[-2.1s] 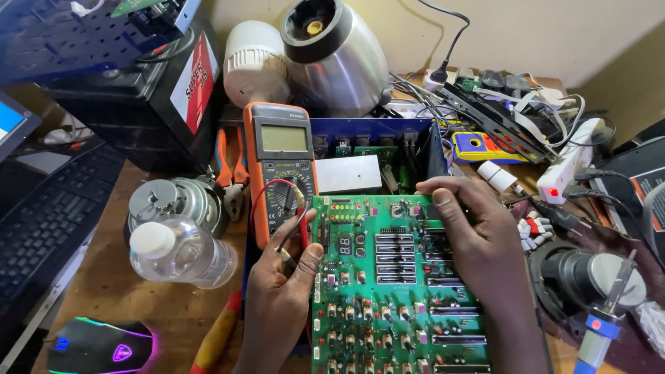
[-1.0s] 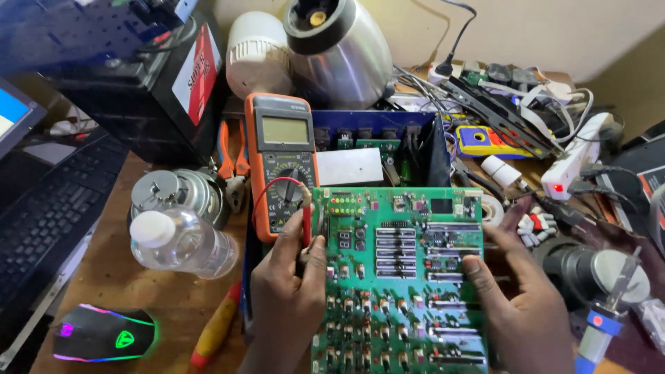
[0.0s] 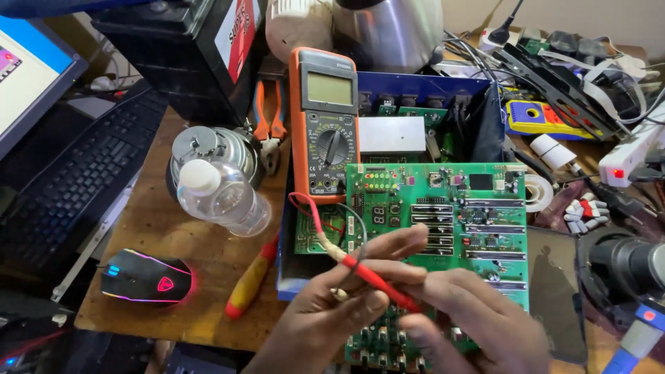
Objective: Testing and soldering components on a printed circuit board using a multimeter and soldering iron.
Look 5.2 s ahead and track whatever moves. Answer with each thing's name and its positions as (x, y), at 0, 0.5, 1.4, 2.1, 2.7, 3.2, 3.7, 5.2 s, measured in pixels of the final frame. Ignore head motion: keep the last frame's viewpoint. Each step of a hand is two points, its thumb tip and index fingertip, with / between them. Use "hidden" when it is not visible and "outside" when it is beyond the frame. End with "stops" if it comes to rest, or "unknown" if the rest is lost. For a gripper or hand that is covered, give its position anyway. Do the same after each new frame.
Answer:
red multimeter probe: (378, 283) (506, 224) (488, 212) (450, 231) (438, 224) (439, 224) (439, 224) (431, 225)
black multimeter probe: (356, 304) (255, 288) (354, 227) (338, 225) stops
left hand: (381, 299)/(420, 279) (254, 228)/(313, 228) (381, 226)/(379, 210) (358, 220)/(367, 207) stops
right hand: (402, 313)/(398, 285) (538, 233)/(537, 219) (490, 210)/(501, 200) (442, 233)/(443, 228) (425, 220)/(421, 206) (426, 225)/(420, 210) (429, 223)/(423, 209) (423, 231)/(415, 214)

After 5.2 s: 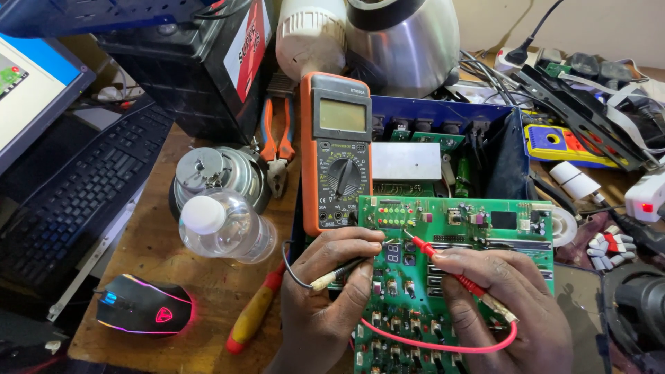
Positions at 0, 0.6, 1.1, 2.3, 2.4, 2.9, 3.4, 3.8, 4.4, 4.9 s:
red multimeter probe: (454, 272) (482, 266) (470, 260) (462, 257) (462, 256) (440, 264) (475, 254) stops
black multimeter probe: (349, 267) (362, 273) (376, 274) (375, 270) (374, 269) (423, 299) (445, 274) stops
left hand: (371, 262)/(382, 253) (388, 265)/(394, 252) (396, 266)/(403, 247) (395, 263)/(404, 242) (396, 260)/(401, 241) (435, 320)/(431, 293) (359, 182)/(335, 187) (346, 165)/(335, 178) (346, 163)/(340, 184) (352, 165)/(340, 179)
right hand: (445, 277)/(436, 259) (475, 270)/(464, 253) (463, 258)/(466, 246) (463, 262)/(462, 245) (461, 260)/(462, 245) (438, 307)/(425, 278) (466, 287)/(457, 267) (461, 287)/(457, 265) stops

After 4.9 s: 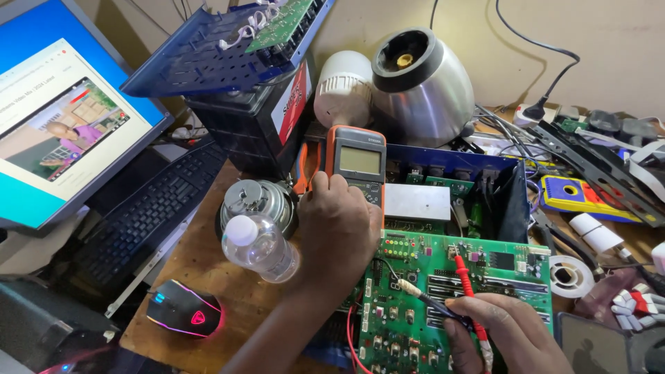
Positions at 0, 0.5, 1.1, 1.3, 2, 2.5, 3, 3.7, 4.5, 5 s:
red multimeter probe: (469, 292) (467, 287) (469, 288) (469, 287) (470, 288) (488, 299) (490, 308) (459, 284) stops
black multimeter probe: (437, 305) (439, 302) (438, 310) (438, 310) (439, 310) (450, 333) (357, 309) (369, 274) (373, 268) (374, 269)
left hand: (364, 202)/(352, 212) (370, 212)/(349, 214) (368, 209)/(350, 217) (367, 209)/(352, 219) (367, 208)/(354, 210) (393, 311)/(409, 303) (361, 334)/(385, 304) (364, 280)/(385, 276) (366, 275)/(385, 273) (366, 274)/(387, 275)
right hand: (453, 320)/(448, 298) (451, 315)/(447, 293) (453, 317)/(451, 304) (455, 321)/(454, 303) (455, 324)/(455, 302) (484, 335)/(475, 313) (506, 326)/(491, 308) (451, 283)/(452, 276) (460, 283)/(461, 274) (460, 288)/(461, 275)

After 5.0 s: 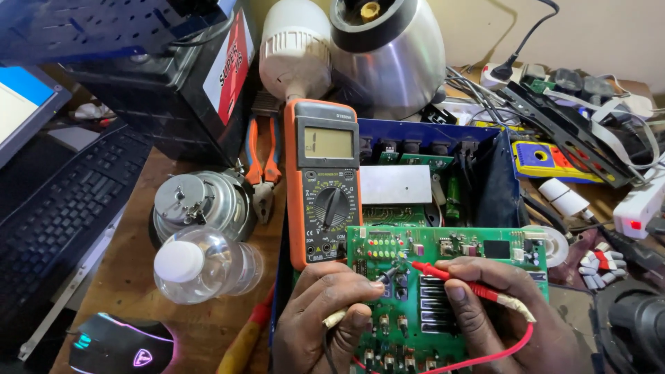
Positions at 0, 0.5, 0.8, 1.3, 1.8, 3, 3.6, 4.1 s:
red multimeter probe: (462, 283) (467, 289) (467, 293) (476, 296) (477, 299) (459, 292) stops
black multimeter probe: (367, 290) (368, 296) (370, 298) (371, 302) (378, 302) (384, 241) (399, 223) (410, 231)
left hand: (361, 304)/(381, 291) (365, 310)/(383, 294) (367, 311)/(384, 296) (368, 319)/(385, 297) (377, 331)/(391, 297) (378, 224)/(392, 245) (412, 207)/(410, 231) (430, 221)/(423, 238)
right hand: (459, 287)/(458, 272) (451, 290)/(447, 278) (451, 290)/(450, 286) (462, 287)/(453, 286) (463, 294)/(455, 282) (454, 305)/(438, 276) stops

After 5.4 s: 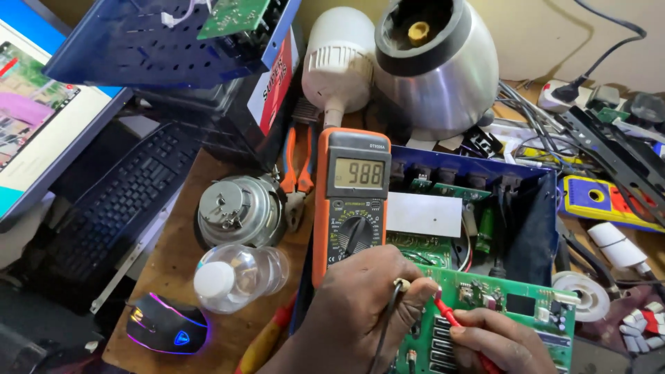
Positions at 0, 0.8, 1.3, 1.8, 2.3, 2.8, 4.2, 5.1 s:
red multimeter probe: (468, 339) (479, 353) (477, 350) (474, 347) (456, 347) (458, 346) (462, 348) (462, 342)
black multimeter probe: (412, 288) (373, 330) (386, 323) (383, 325) (383, 321) (385, 319) (365, 316) (365, 306)
left hand: (427, 281)/(422, 292) (390, 341)/(386, 335) (396, 334)/(401, 325) (396, 329)/(395, 330) (390, 333)/(395, 326) (394, 326)/(400, 318) (371, 327)/(381, 319) (373, 304)/(384, 304)
right hand: (462, 364)/(452, 328) (473, 353)/(471, 339) (467, 342)/(459, 333) (460, 344)/(455, 337) (449, 350)/(440, 330) (446, 357)/(438, 326) (451, 351)/(443, 326) (450, 342)/(445, 318)

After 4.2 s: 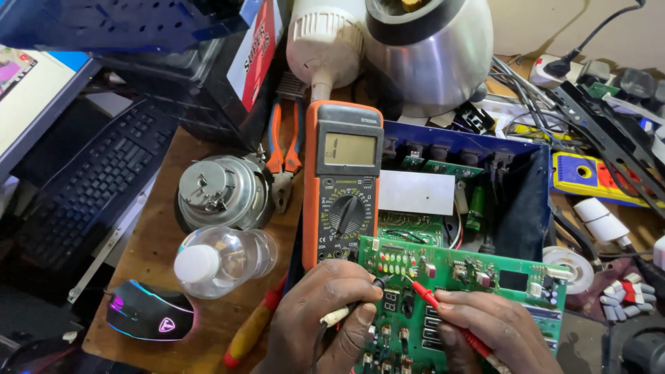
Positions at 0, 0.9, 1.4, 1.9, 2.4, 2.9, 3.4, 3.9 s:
red multimeter probe: (457, 324) (457, 318) (452, 318) (460, 326) (445, 322) (451, 321) (451, 311) (447, 313)
black multimeter probe: (362, 296) (362, 286) (348, 304) (350, 299) (352, 299) (353, 299) (352, 292) (350, 292)
left hand: (369, 308)/(378, 299) (371, 283)/(381, 283) (360, 301)/(371, 301) (356, 296)/(367, 294) (362, 298)/(368, 293) (361, 298)/(370, 293) (359, 291)/(370, 290) (356, 289)/(367, 291)
right hand: (447, 327)/(439, 303) (446, 319)/(440, 295) (441, 314)/(431, 297) (445, 319)/(440, 302) (433, 312)/(425, 296) (436, 317)/(429, 290) (436, 307)/(434, 293) (435, 317)/(430, 289)

